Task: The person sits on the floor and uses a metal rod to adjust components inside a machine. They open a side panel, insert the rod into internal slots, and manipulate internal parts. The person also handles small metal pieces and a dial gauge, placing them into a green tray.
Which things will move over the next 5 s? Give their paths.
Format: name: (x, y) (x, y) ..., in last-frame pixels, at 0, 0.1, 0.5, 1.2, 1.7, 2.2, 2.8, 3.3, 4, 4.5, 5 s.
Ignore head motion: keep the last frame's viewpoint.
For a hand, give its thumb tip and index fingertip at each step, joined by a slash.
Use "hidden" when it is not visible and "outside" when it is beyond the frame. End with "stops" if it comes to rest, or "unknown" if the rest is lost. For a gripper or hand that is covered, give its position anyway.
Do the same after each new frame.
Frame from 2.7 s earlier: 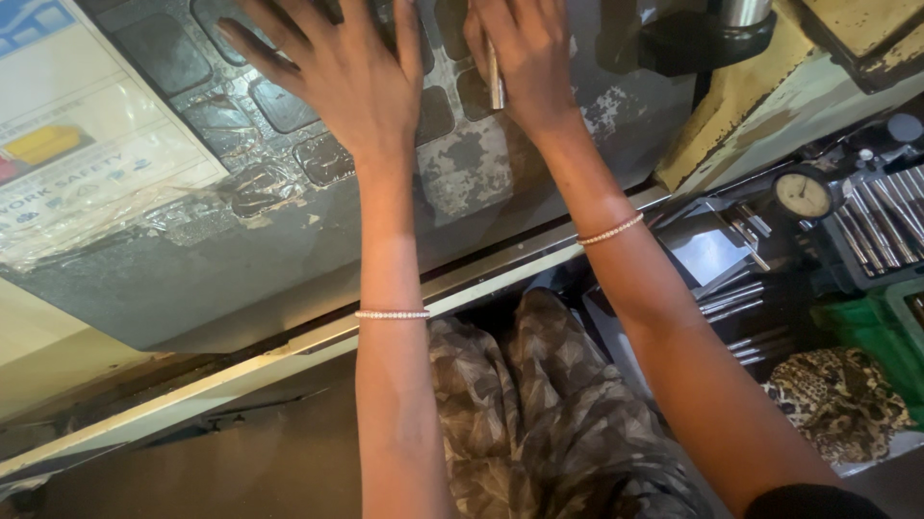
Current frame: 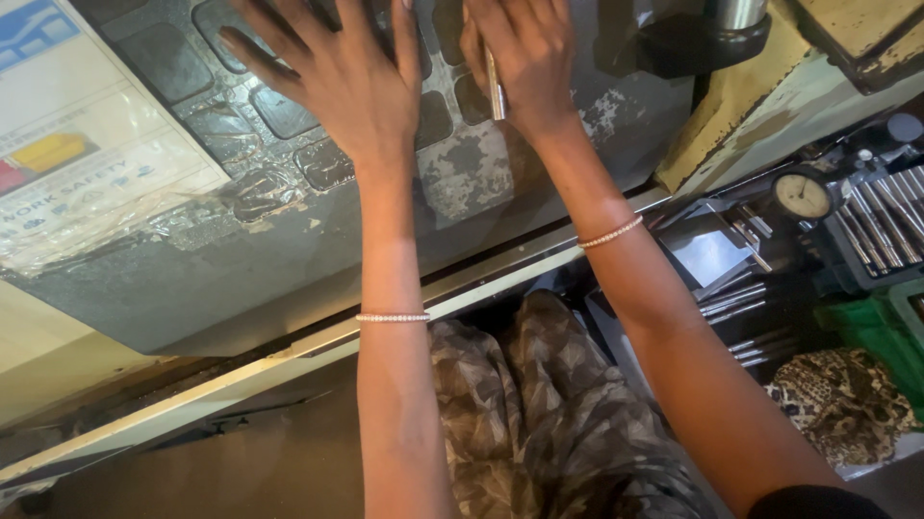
grey sliding machine door with handle: (354, 170) (354, 170) (354, 170) (354, 170) (354, 170) (354, 170) (354, 170) (354, 170) (362, 171) (369, 173) (382, 164)
steel rod: hidden (492, 81) (493, 81) (492, 83) (492, 84) (491, 79) (489, 84) (686, 75) (790, 203) (801, 210) (780, 217)
left hand: outside (399, 4)/outside outside outside outside outside (402, 27)/outside (485, 44)/outside outside outside outside

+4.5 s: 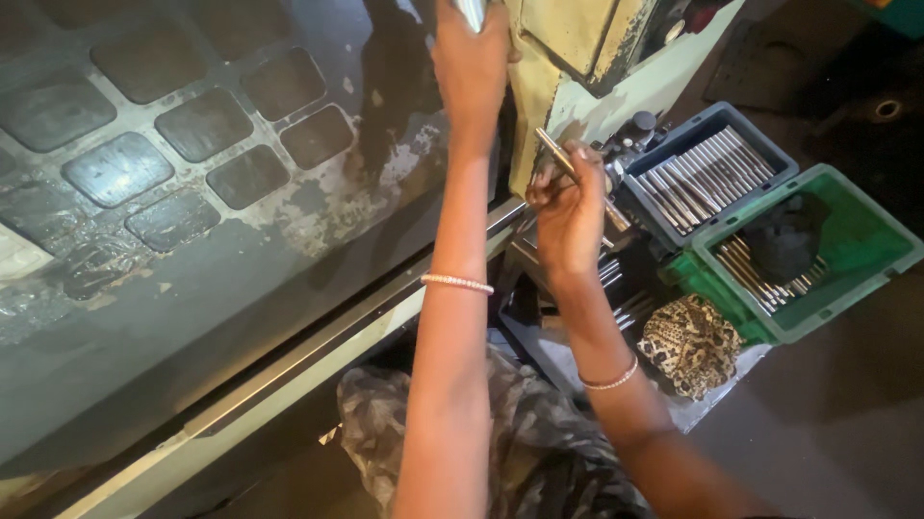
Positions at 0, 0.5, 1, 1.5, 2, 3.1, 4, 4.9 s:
grey sliding machine door with handle: (209, 219) (214, 208) (214, 215) (207, 229) (144, 269) outside outside outside
steel rod: (582, 179) (583, 181) (590, 186) (589, 183) (561, 188) (243, 224) (148, 220) (151, 207)
steel rod: hidden hidden hidden hidden hidden (80, 189) (140, 191) (155, 187)
left hand: (499, 0)/outside (497, 7)/(475, 2) (496, 8)/outside (482, 21)/(455, 7) (349, 85)/(340, 94) outside outside outside
right hand: (584, 153)/(570, 148) (575, 162)/(561, 156) (592, 161)/(568, 156) (586, 158)/(569, 154) (563, 168)/(544, 165) (311, 176)/(305, 192) (158, 183)/(167, 198) (189, 161)/(189, 168)

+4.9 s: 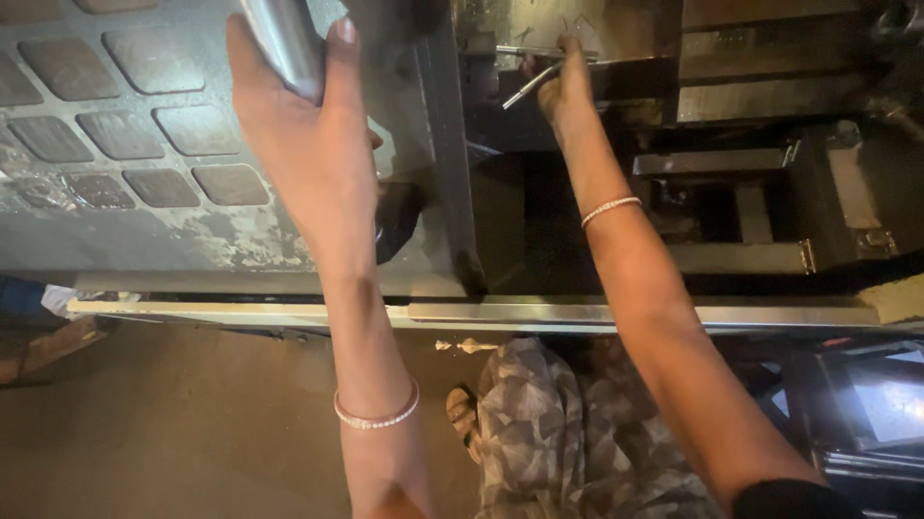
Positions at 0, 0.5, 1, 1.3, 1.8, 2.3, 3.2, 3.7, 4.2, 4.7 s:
grey sliding machine door with handle: (180, 166) (173, 163) (174, 170) (168, 184) (168, 175) (166, 168) (141, 179) (186, 194) (302, 213) (486, 240)
steel rod: (531, 87) (515, 98) (513, 52) (503, 54) (505, 50) (507, 48) (508, 60) (508, 60) hidden hidden
steel rod: (525, 52) (512, 49) (555, 64) (562, 56) (560, 55) (559, 70) (514, 118) (657, 255) outside hidden
left hand: (340, 27)/(299, 24) (334, 23)/outside (344, 23)/outside (333, 27)/(282, 16) (330, 40)/(258, 5) (328, 29)/outside (329, 32)/(278, 18) (347, 98)/(335, 105) (347, 131)/(334, 135) (534, 138)/(504, 158)
right hand: (564, 35)/(555, 41) (535, 27)/(525, 43) (538, 51)/(545, 43) (534, 47)/(540, 39) (533, 48)/(539, 40) (536, 48)/(539, 39) (524, 53)/(520, 64) (686, 165)/(665, 166) outside outside

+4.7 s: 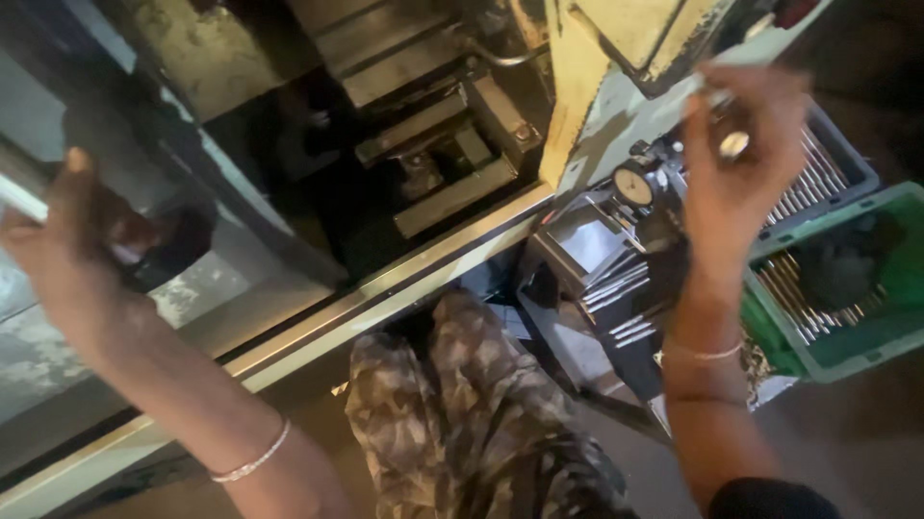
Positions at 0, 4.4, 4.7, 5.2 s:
grey sliding machine door with handle: (108, 259) (279, 237) stops
steel rod: (728, 130) (606, 207) (549, 244) (530, 252)
right hand: (688, 100)/(696, 73) (613, 216)/(619, 196) (542, 253)/(542, 245) (528, 262)/(527, 266)

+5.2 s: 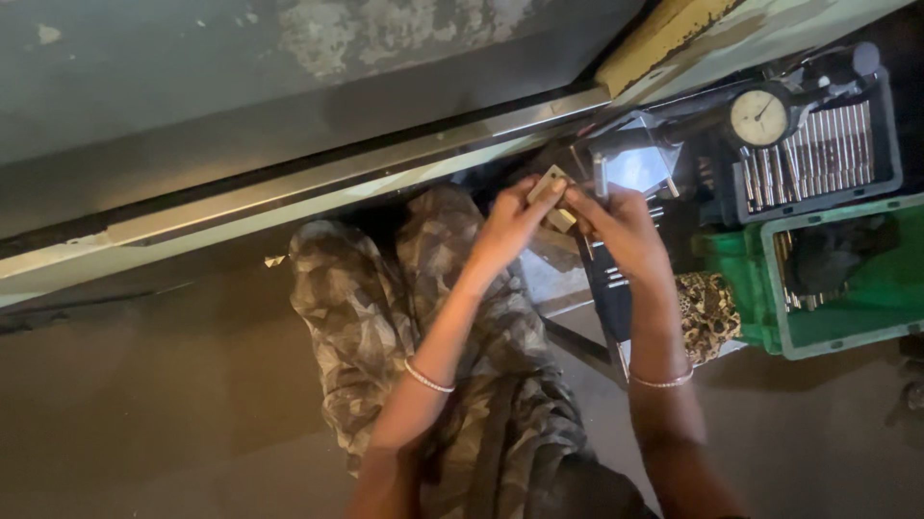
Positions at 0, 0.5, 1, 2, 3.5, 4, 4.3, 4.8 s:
steel rod: (576, 183) (557, 185) (559, 189) (554, 215) hidden (558, 199) (538, 210) (538, 219)
small flat metal gauge: (552, 198) (522, 228) (518, 233) (521, 239) (546, 220) (512, 227) (514, 225) (512, 242)
left hand: (550, 183)/(553, 195) (529, 176)/(540, 196) (531, 181)/(544, 197) (538, 178)/(549, 195) (526, 192)/(528, 219) (516, 187)/(534, 190) (514, 181)/(533, 203) (523, 189)/(538, 225)
right hand: (575, 193)/(567, 199) (587, 190)/(575, 186) (576, 209)/(567, 198) (536, 233)/(537, 235) (561, 188)/(554, 197) (576, 206)/(569, 203) (551, 227)/(551, 211) (550, 231)/(551, 216)

